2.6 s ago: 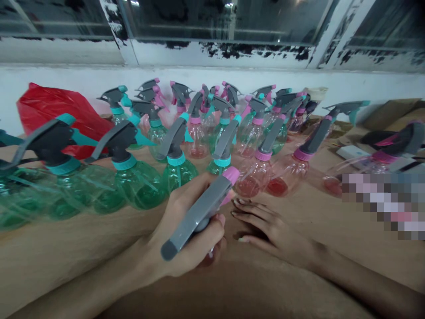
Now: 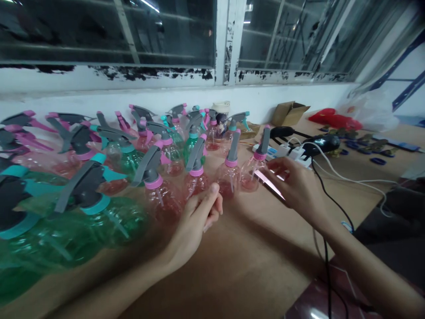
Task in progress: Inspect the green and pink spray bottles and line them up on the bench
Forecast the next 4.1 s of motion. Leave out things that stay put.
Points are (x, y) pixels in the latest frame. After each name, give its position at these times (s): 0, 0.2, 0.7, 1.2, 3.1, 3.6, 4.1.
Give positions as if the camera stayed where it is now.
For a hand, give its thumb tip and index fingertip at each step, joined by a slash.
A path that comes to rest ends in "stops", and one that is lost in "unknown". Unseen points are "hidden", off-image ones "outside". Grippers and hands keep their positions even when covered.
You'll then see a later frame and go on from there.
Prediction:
pink spray bottle with grey trigger head: (256, 164) (256, 164) (263, 169) (241, 225) outside outside outside
left hand: (217, 186)/(220, 213) (232, 182)/(233, 202) (232, 184)/(232, 208) (197, 200)/(197, 234) outside outside/(3, 314) outside/(21, 300)
right hand: (261, 169)/(266, 169) (257, 165)/(268, 149) (256, 173)/(262, 165) (232, 240)/(240, 214) outside/(125, 286) outside/(124, 286) outside/(126, 285)

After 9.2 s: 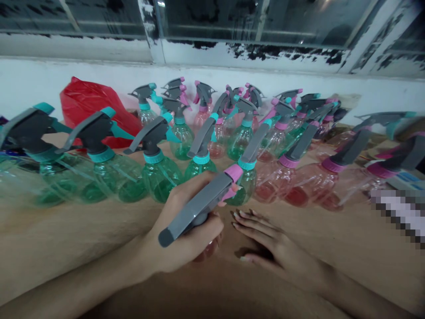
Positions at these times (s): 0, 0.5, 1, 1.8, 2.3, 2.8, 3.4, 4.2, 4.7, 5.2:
pink spray bottle with grey trigger head: hidden (204, 218) (205, 215) (205, 215) (204, 216) (203, 217) (205, 216) (208, 217) (278, 236) outside
right hand: (247, 258)/(234, 226) (247, 258)/(234, 226) (247, 258)/(234, 226) (246, 258)/(233, 225) (247, 258)/(234, 225) (246, 259)/(233, 225) (246, 258)/(233, 226) (247, 259)/(234, 227) (273, 304)/(270, 234) (422, 269)/outside

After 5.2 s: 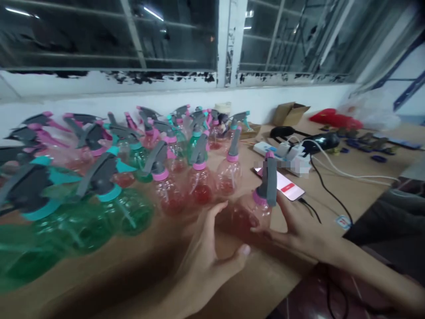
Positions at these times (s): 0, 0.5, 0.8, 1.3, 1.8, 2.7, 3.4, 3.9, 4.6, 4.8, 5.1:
pink spray bottle with grey trigger head: (258, 204) (257, 162) (255, 158) (256, 164) stops
green spray bottle with grey trigger head: hidden hidden hidden hidden hidden hidden outside (72, 305) (36, 311) (29, 310) (31, 307)
left hand: (242, 244)/(227, 206) (224, 234)/(226, 218) unknown
right hand: (260, 229)/(258, 193) (258, 175)/(258, 157) (256, 169)/(255, 150) (249, 197)/(248, 175) outside unknown

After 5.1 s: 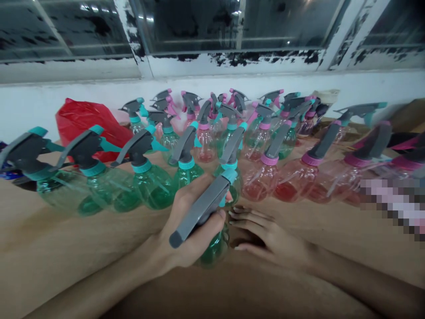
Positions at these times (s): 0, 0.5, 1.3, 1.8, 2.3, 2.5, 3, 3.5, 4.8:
green spray bottle with grey trigger head: (209, 222) (210, 211) (209, 214) stops
left hand: (222, 208)/(230, 205) (217, 204)/(230, 188) (222, 205)/(240, 187) (219, 206)/(238, 193) unknown

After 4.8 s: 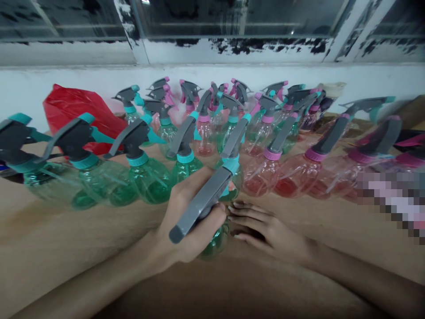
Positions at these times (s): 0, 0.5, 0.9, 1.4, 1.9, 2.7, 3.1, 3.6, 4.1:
left hand: (220, 203)/(230, 196) (223, 199)/(236, 187) (223, 198)/(235, 188) (223, 199)/(235, 190) (218, 204)/(238, 190) (220, 204)/(235, 192) (220, 199)/(235, 182) stops

